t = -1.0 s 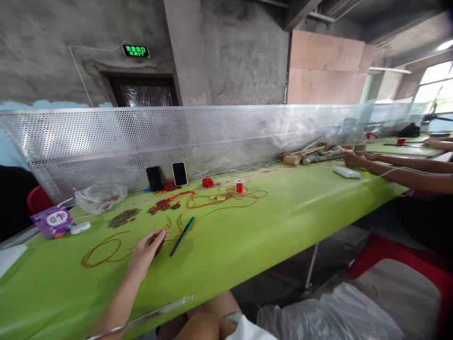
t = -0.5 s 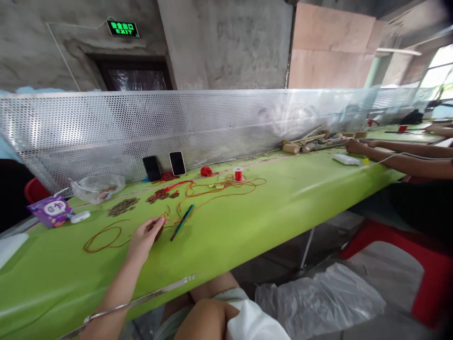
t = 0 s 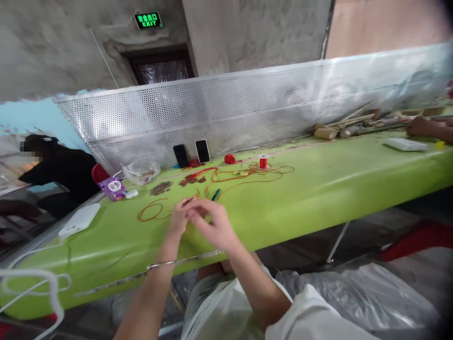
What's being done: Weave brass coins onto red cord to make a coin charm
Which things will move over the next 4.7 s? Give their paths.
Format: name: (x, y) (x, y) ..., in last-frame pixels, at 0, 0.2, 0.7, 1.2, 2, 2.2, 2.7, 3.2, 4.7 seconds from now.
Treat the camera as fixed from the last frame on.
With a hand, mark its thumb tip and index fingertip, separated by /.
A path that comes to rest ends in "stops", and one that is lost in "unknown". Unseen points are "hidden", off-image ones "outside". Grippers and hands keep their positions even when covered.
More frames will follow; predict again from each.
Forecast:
right hand: (190, 215)/(182, 214) (212, 202)/(209, 195) (208, 206)/(208, 206) (209, 207)/(209, 209) stops

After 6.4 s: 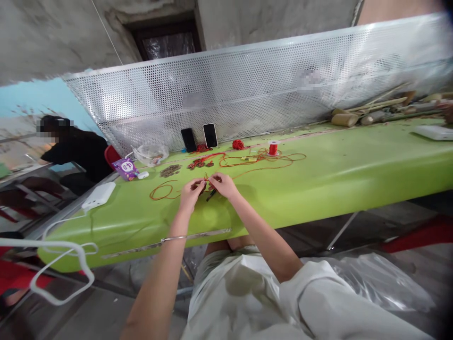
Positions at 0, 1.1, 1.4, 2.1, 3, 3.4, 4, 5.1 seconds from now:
string of brass coins on red cord: (202, 187) (202, 189) (202, 189) (197, 176) (205, 184) (211, 178) (202, 179) (208, 177)
right hand: (209, 179)/(209, 181) (198, 195)/(189, 193) unknown

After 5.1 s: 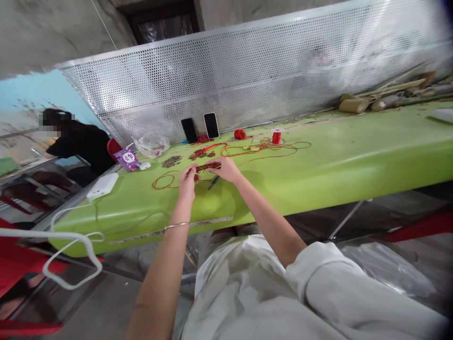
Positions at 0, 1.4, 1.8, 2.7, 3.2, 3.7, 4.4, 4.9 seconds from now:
string of brass coins on red cord: (208, 166) (205, 169) (215, 172) (226, 159) (208, 160) (201, 167) (206, 165) (207, 166)
left hand: (197, 166)/(197, 166) (209, 171)/(206, 164) (216, 176)/(214, 169) (228, 164)/(228, 154) (207, 163)/(210, 157) (196, 168)/(202, 164) (204, 186)/(207, 162) (205, 184)/(208, 164)
right hand: (207, 170)/(204, 165) (212, 162)/(214, 168) (221, 165)/(223, 170) (230, 153)/(235, 159) (225, 155)/(229, 160) (227, 145)/(227, 147) (215, 170)/(212, 168) (220, 162)/(219, 161)

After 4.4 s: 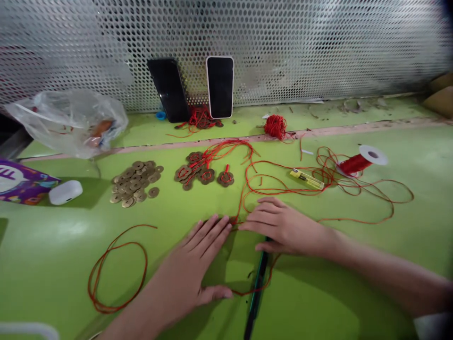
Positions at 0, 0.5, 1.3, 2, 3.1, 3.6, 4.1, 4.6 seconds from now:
string of brass coins on red cord: (227, 224) (228, 221) (227, 222) (226, 224) (221, 226) (218, 224) (217, 224) (212, 225)
left hand: (232, 302)/(234, 228) (233, 290)/(233, 227) (235, 291)/(230, 228) (236, 286)/(230, 227) (224, 274)/(223, 235) (229, 276)/(230, 231) (231, 264)/(234, 230) (236, 266)/(234, 231)
right hand: (253, 250)/(239, 229) (261, 224)/(252, 210) (255, 246)/(236, 224) (255, 243)/(240, 224) stops

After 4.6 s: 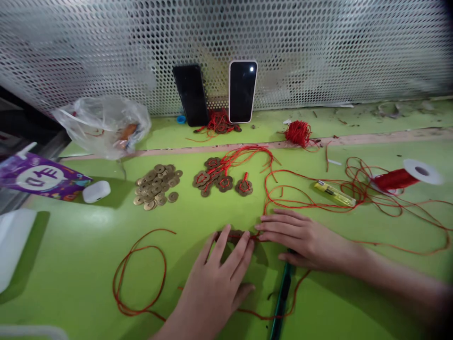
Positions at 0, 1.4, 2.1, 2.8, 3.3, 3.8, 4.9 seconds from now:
string of brass coins on red cord: (232, 236) (229, 232) (229, 237) (230, 234) (234, 232) (229, 227) (229, 227)
green utility knife: (283, 295) (275, 312) (285, 238) (292, 218) (318, 206) (348, 209) (356, 310)
left hand: (256, 283)/(253, 243) (227, 247)/(229, 240) (225, 246)/(229, 244) (223, 246)/(229, 244) (225, 245)/(230, 243) (284, 328)/(268, 263) outside
right hand: (277, 255)/(259, 238) (277, 294)/(266, 272) (286, 236)/(271, 225) (305, 214)/(289, 206) (328, 209)/(320, 199) (338, 208)/(340, 197) (329, 283)/(317, 279)

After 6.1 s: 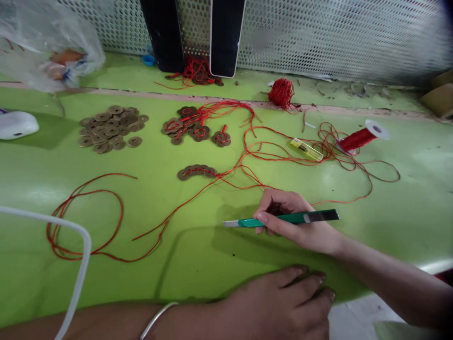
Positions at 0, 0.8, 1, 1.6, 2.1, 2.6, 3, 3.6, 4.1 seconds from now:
green utility knife: (282, 219) (280, 220) (286, 213) (289, 209) (288, 212) (289, 209) (286, 211) (310, 194) (300, 197)
right hand: (255, 217)/(263, 222) (254, 220)/(260, 225) (259, 207)/(261, 213) (263, 205)/(263, 210) (262, 208)/(264, 213) (263, 207)/(264, 211) (261, 209)/(260, 213) (280, 190)/(277, 196) (273, 195)/(268, 198)

